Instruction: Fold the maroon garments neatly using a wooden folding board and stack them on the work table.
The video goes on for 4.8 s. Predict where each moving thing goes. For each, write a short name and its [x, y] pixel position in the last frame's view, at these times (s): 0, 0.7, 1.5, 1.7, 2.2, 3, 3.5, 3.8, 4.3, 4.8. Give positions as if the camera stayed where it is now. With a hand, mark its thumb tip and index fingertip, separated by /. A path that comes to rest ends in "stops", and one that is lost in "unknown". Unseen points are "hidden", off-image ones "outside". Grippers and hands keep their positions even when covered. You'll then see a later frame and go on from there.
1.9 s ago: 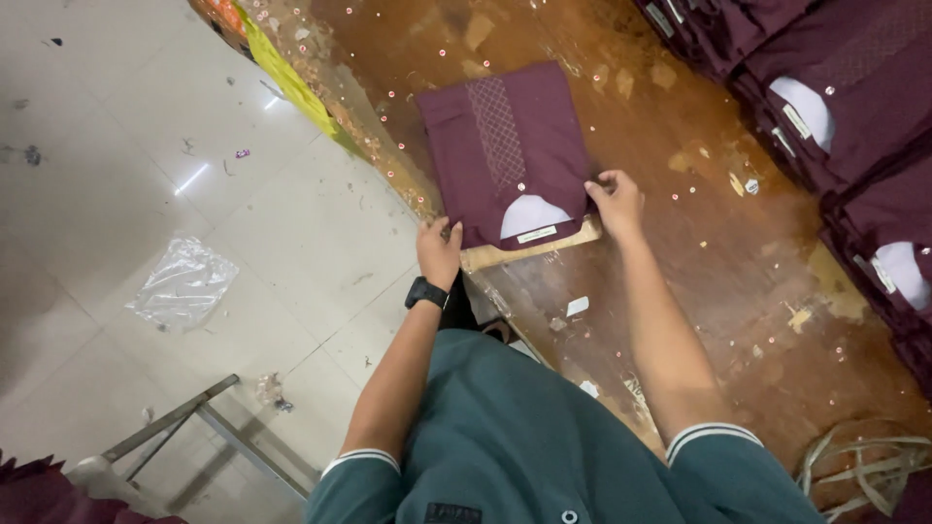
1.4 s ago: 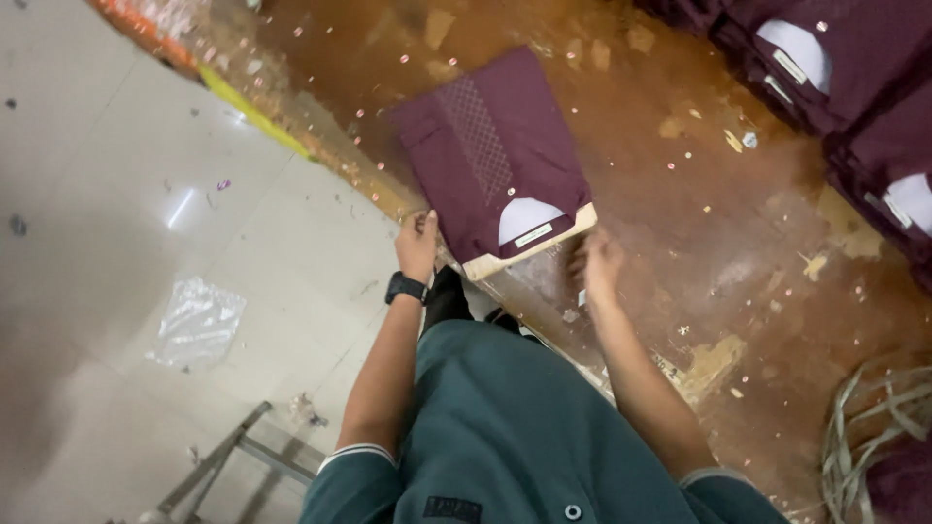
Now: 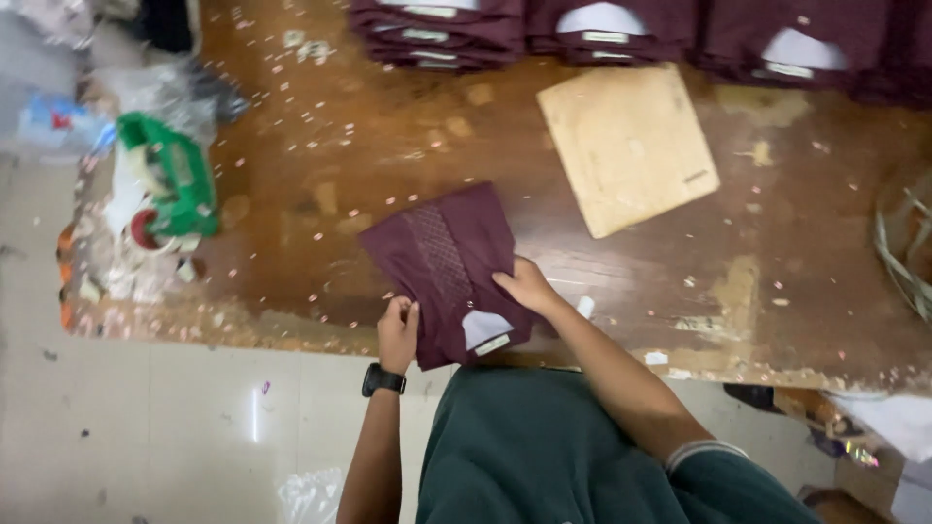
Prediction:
maroon shirt: [449, 274] [907, 238] outside outside stops
left hand: [416, 300]/[413, 304] [868, 226]/[854, 226] outside/[928, 1] outside [671, 347]/[663, 324] outside outside outside outside outside
right hand: [498, 272]/[494, 260] [923, 259]/[914, 256] outside outside [673, 340]/[665, 323] outside outside outside outside [631, 482]/[624, 472]

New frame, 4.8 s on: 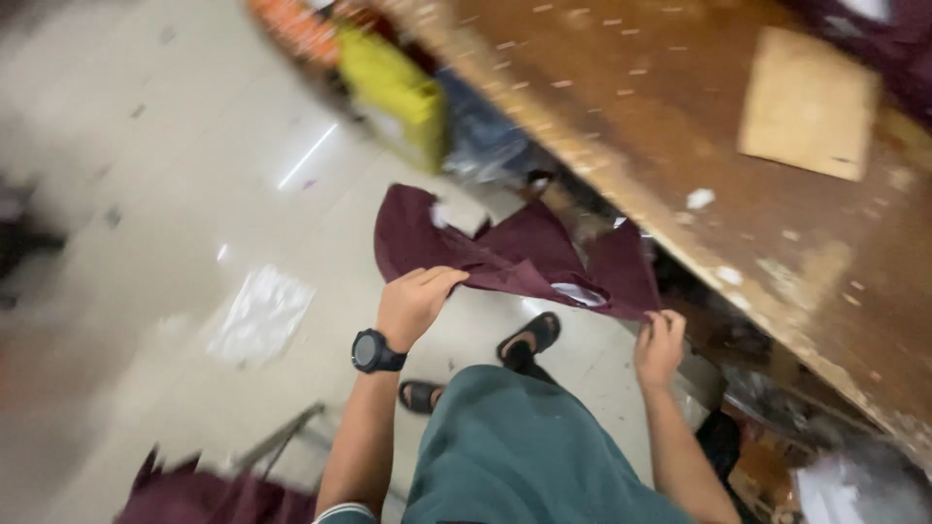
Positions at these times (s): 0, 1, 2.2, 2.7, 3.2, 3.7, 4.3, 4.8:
wooden folding board: [810, 105] [810, 105] [810, 105] [810, 105] [880, 179] [724, 117] [558, 51] [560, 46]
maroon shirt: [517, 262] [877, 145] [688, 92] [672, 100] stops
left hand: [448, 278]/[466, 274] [628, 136]/[627, 136] [637, 6]/outside [740, 98]/[747, 86] [765, 130]/[774, 112] [706, 87]/[718, 74] [502, 8]/outside [490, 3]/outside
right hand: [650, 326]/[649, 314] outside [791, 187]/[824, 182] [855, 189]/[856, 195] [900, 243]/[914, 249] unknown

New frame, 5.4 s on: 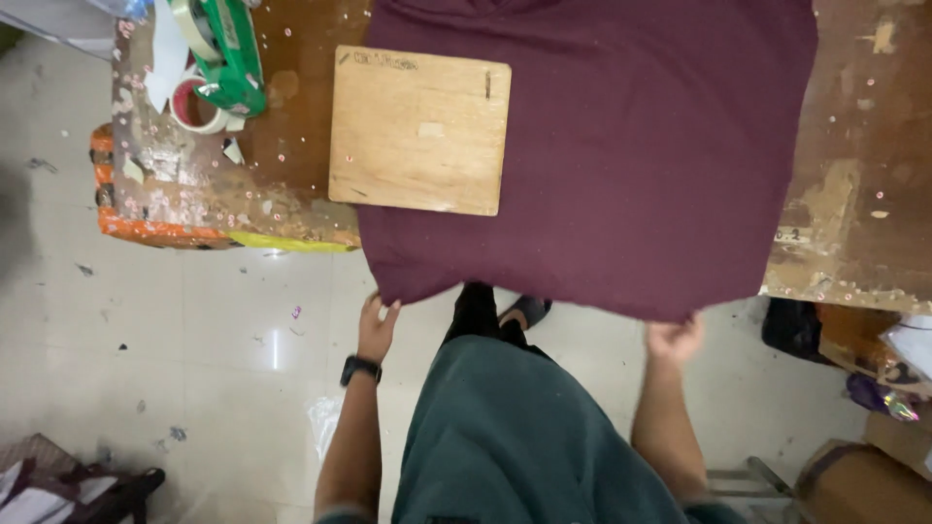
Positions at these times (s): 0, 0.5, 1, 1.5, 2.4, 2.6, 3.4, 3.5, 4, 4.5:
maroon shirt: [582, 153] [589, 121] [583, 106] [583, 106] [568, 143] [571, 142] [571, 142] [571, 142] [553, 133] [509, 146]
left hand: [396, 299]/[392, 288] [390, 123]/[383, 110] [495, 186]/[502, 159] outside [420, 135]/[395, 102] [467, 127]/[466, 105] [551, 144]/[545, 117] [552, 140]/[543, 115] [754, 238]/[773, 192] [617, 218]/[618, 227]
right hand: [694, 305]/[695, 300] [760, 196]/[780, 192] [587, 208]/[593, 179] [769, 39]/[788, 13] [708, 172]/[730, 155] [551, 132]/[560, 102] [680, 110]/[689, 80] [790, 119]/[811, 107] [778, 103]/[794, 87] [676, 97]/[664, 76]

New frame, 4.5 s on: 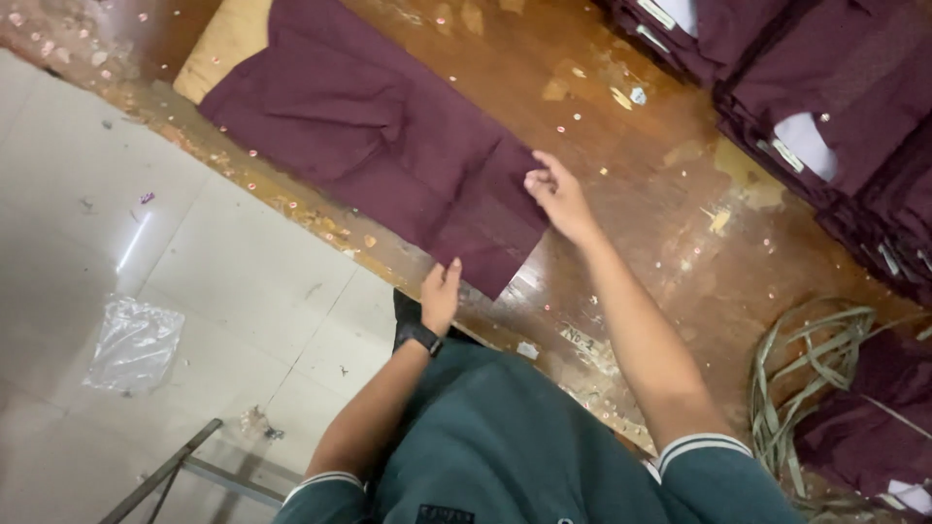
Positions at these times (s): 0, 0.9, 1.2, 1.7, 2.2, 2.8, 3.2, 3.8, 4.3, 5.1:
wooden folding board: [226, 44] [226, 44] [226, 44] outside [399, 217] [409, 220] [431, 219] [569, 262] [600, 204] [600, 204]
maroon shirt: [386, 146] [306, 94] [284, 84] [248, 42] [342, 124] [348, 126] [366, 128] [362, 118] [337, 134] outside
left hand: [455, 264]/[455, 273] [269, 140]/[280, 163] [220, 117]/[221, 127] [174, 105]/[162, 110] [317, 232]/[309, 221] [322, 215]/[314, 209] [312, 188]/[312, 188] [311, 179]/[306, 192] [297, 186]/[287, 193] outside
right hand: [534, 184]/[535, 161] [264, 60]/[276, 61] outside outside [460, 143]/[448, 130] [445, 156]/[457, 125] [431, 224]/[430, 227] [546, 322]/[567, 337] [398, 144]/[423, 143] [791, 16]/[803, 11]

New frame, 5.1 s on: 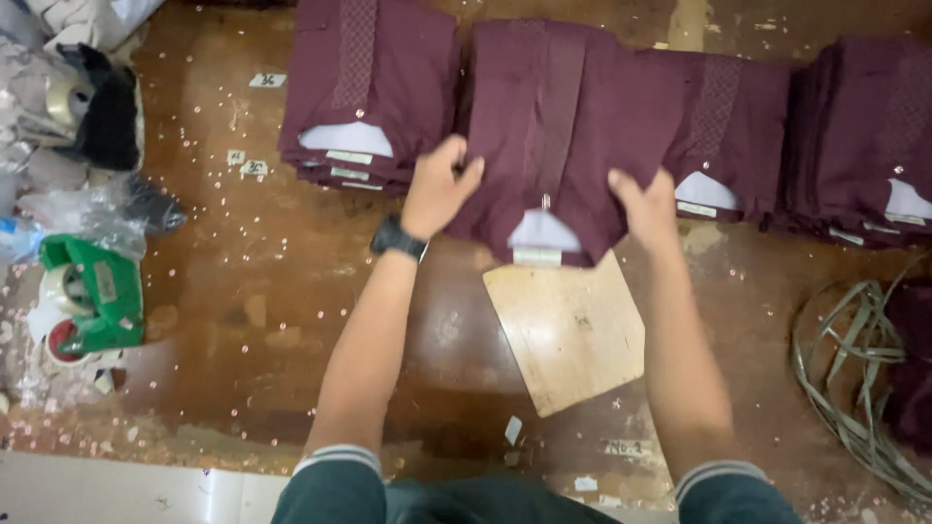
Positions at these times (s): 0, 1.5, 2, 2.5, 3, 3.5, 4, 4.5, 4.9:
maroon shirt: [558, 143] [505, 156] stops
maroon shirt: hidden hidden outside outside outside outside outside outside [429, 382]
left hand: [479, 165]/[467, 168] [389, 516]/[385, 493] outside outside outside outside outside outside [272, 489]/[258, 478]
right hand: [606, 176]/[615, 159] [404, 514]/[396, 469] outside outside outside outside outside [780, 491]/[770, 482] [351, 325]/[340, 284]

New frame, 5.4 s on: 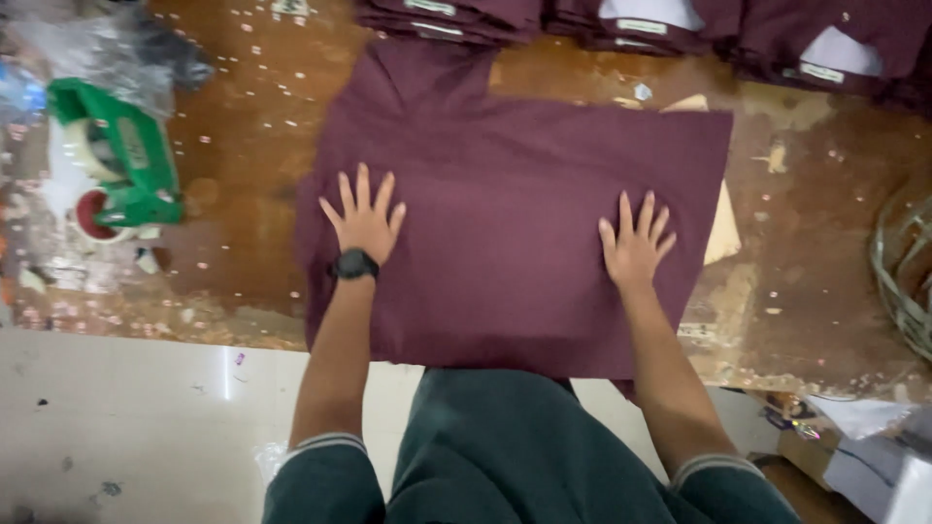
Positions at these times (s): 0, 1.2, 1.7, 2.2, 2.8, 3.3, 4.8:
wooden folding board: [719, 221] hidden [732, 218] [809, 169] [344, 242] [359, 215] [359, 215]
left hand: [400, 210]/[390, 179] [591, 276]/[600, 246] [599, 277]/[602, 241] [378, 315]/[354, 295] [291, 274]/[272, 251] [273, 288]/[250, 275] [431, 269]/[430, 245]
right hand: [603, 227]/[625, 200] [708, 219]/[707, 222] [760, 230]/[763, 225] [930, 228]/[926, 223] [424, 178]/[423, 158] [665, 400]/[676, 406] [536, 306]/[551, 280]

